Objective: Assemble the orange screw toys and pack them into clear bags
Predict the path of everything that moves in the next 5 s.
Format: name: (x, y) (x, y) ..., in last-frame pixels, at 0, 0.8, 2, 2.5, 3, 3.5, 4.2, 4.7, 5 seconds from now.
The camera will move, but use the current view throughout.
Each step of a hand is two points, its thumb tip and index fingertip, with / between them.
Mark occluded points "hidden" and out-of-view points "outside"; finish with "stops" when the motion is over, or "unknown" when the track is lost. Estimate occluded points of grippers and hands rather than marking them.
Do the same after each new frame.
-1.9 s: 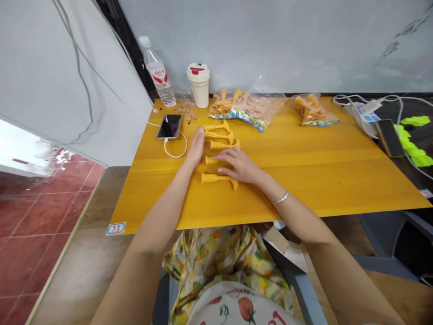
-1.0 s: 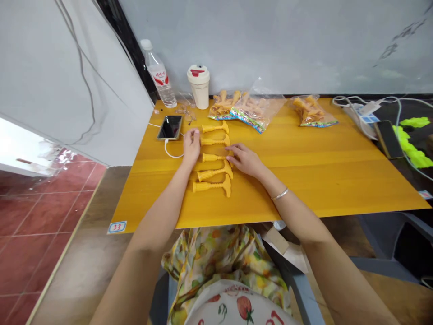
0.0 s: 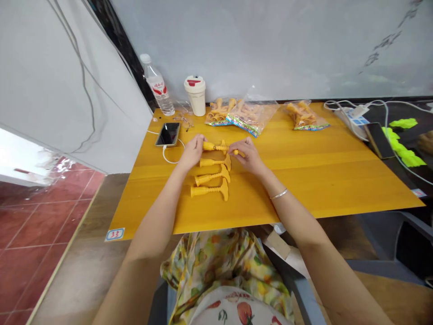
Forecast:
orange T-handle corkscrew: (230, 150) (249, 144) hidden (253, 143) stops
orange T-handle corkscrew: (227, 157) (227, 157) hidden (247, 154) (253, 154) (244, 149) stops
orange T-handle corkscrew: (224, 162) (224, 162) (224, 162) (224, 162) (224, 162) (224, 162) (224, 162) (229, 151) (237, 146)
orange corkscrew sleeve: (209, 146) (197, 141) hidden (196, 140) stops
orange corkscrew sleeve: (206, 162) (206, 162) (206, 162) (206, 162) (206, 162) (206, 162) (206, 161) (210, 153) (194, 151)
left hand: (201, 133)/(204, 142) (192, 145)/(195, 136) (197, 141)/(195, 141) (199, 153)/(198, 148) (202, 147)/(198, 136) (202, 145)/(198, 135) (210, 167)/(208, 160) (212, 150)/(210, 154) (197, 152)/(194, 152)
right hand: (230, 151)/(229, 153) (258, 148)/(253, 149) unknown

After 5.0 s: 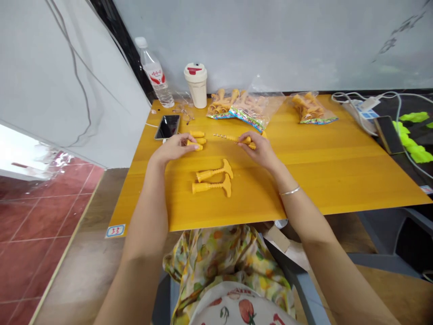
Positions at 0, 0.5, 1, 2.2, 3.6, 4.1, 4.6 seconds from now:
orange T-handle corkscrew: (242, 140) (252, 154) (255, 156) (260, 156) stops
orange T-handle corkscrew: (224, 169) (224, 169) (224, 169) (227, 151) (238, 142) (255, 133) (255, 166)
orange corkscrew sleeve: (196, 145) (202, 151) (204, 150) hidden hidden hidden hidden
orange corkscrew sleeve: (204, 175) (204, 175) (204, 175) (209, 151) (204, 144) (206, 156) (206, 158)
left hand: (199, 147)/(196, 146) (202, 155)/(202, 151) (213, 157)/(204, 155) (217, 141)/(213, 152) (214, 144)/(209, 151) (205, 161)/(209, 157) (208, 162)/(210, 154)
right hand: (240, 144)/(239, 144) (250, 156)/(252, 150) (254, 155)/(256, 153) (227, 156)/(227, 141) (238, 144)/(239, 139) (255, 133)/(260, 125) (256, 163)/(260, 156)

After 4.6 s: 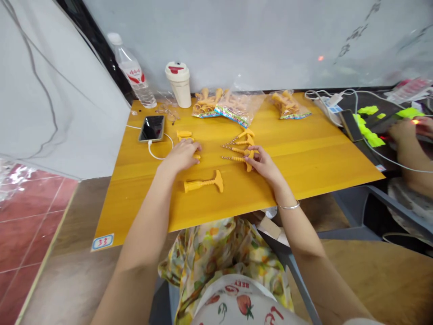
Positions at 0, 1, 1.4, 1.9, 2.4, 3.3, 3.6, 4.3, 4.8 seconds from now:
orange T-handle corkscrew: (214, 181) (227, 193) (240, 189) (242, 183) stops
orange corkscrew sleeve: (192, 186) (206, 199) (191, 190) (196, 170) (194, 167) stops
left hand: (198, 161)/(200, 152) (211, 204)/(214, 196) (197, 192)/(196, 188) (197, 179)/(196, 165) (198, 178)/(187, 162) stops
right hand: (244, 157)/(248, 150) (228, 194)/(225, 180) (253, 195)/(242, 194) (255, 189)/(242, 182) unknown

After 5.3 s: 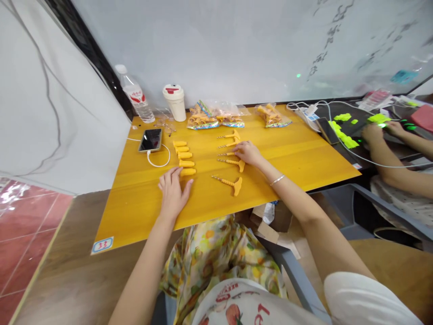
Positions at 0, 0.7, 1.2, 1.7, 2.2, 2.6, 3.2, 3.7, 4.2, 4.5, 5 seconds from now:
orange T-handle corkscrew: (233, 185) (233, 185) (233, 185) (234, 174) (237, 176) (231, 176) (222, 151) (222, 154) (218, 162) stops
orange corkscrew sleeve: (189, 172) (189, 172) (189, 172) (189, 172) (189, 172) (193, 179) (181, 154) (189, 155) (193, 158) (195, 160) (198, 161)
left hand: (191, 180)/(182, 168) (191, 180)/(183, 168) (192, 180)/(182, 168) (192, 180)/(182, 168) (189, 179)/(182, 167) (189, 183)/(189, 177) (170, 144)/(172, 151) (181, 151)/(184, 155) unknown

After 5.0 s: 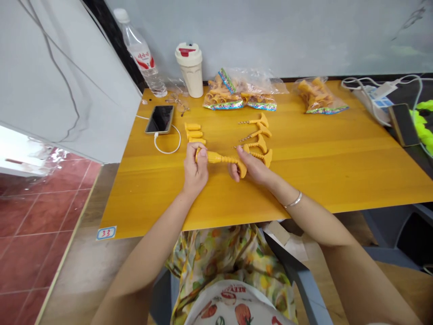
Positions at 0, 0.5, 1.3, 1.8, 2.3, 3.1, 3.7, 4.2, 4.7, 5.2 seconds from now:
orange T-handle corkscrew: (265, 157) (265, 157) (259, 160) (249, 141) (244, 137) (233, 148) (238, 149) (238, 153) (235, 144) (236, 148)
orange T-handle corkscrew: (236, 163) (237, 162) (229, 184) stops
orange corkscrew sleeve: hidden hidden (200, 154) (209, 141) (203, 141) (211, 150) stops
orange corkscrew sleeve: (212, 157) (215, 157) (205, 186) stops
left hand: (202, 148)/(205, 151) (209, 149)/(208, 152) (198, 161)/(196, 152) (211, 146)/(208, 138) (206, 142)/(203, 139) (216, 151)/(214, 148) (217, 154)/(211, 148) (217, 157)/(211, 149) (214, 153)/(207, 145) (216, 153)/(209, 147)
right hand: (236, 147)/(235, 180) (273, 116)/(255, 118) (259, 160)/(259, 158) (249, 145)/(247, 142) (246, 139)/(242, 136) (234, 149)/(230, 148) (237, 143)/(230, 133) (241, 136)/(228, 154) (233, 150)/(231, 132) (230, 151)/(232, 143)

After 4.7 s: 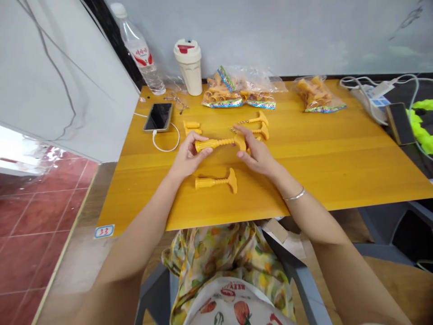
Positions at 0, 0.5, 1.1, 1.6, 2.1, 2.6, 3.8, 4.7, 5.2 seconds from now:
orange T-handle corkscrew: (257, 137) (257, 137) (247, 140) (250, 141) (245, 132) (237, 134) (235, 149) (230, 160) (230, 160)
orange T-handle corkscrew: (235, 142) (235, 145) (230, 155) (232, 167) stops
orange corkscrew sleeve: (196, 131) (196, 131) (196, 131) (196, 131) (196, 131) (196, 131) (196, 131) (196, 133) (202, 139)
orange corkscrew sleeve: (196, 140) (196, 140) (196, 140) (196, 140) (196, 144) (204, 141) (209, 147) (209, 163) (209, 163)
orange corkscrew sleeve: (206, 145) (212, 147) (211, 159) (213, 175) stops
left hand: (214, 150)/(207, 142) (215, 151)/(208, 145) (212, 162)/(210, 155) (209, 165)/(219, 159) (195, 148)/(194, 142) (209, 147)/(202, 138) (216, 153)/(211, 144) (202, 145)/(199, 134) (195, 146)/(198, 136)
right hand: (233, 148)/(231, 130) (229, 149)/(231, 141) (248, 141)/(251, 134) (255, 144)/(250, 140) (250, 137)/(246, 132) (245, 138)/(238, 133) (239, 133)/(238, 163) (261, 131)/(261, 122) (255, 134)/(257, 130)

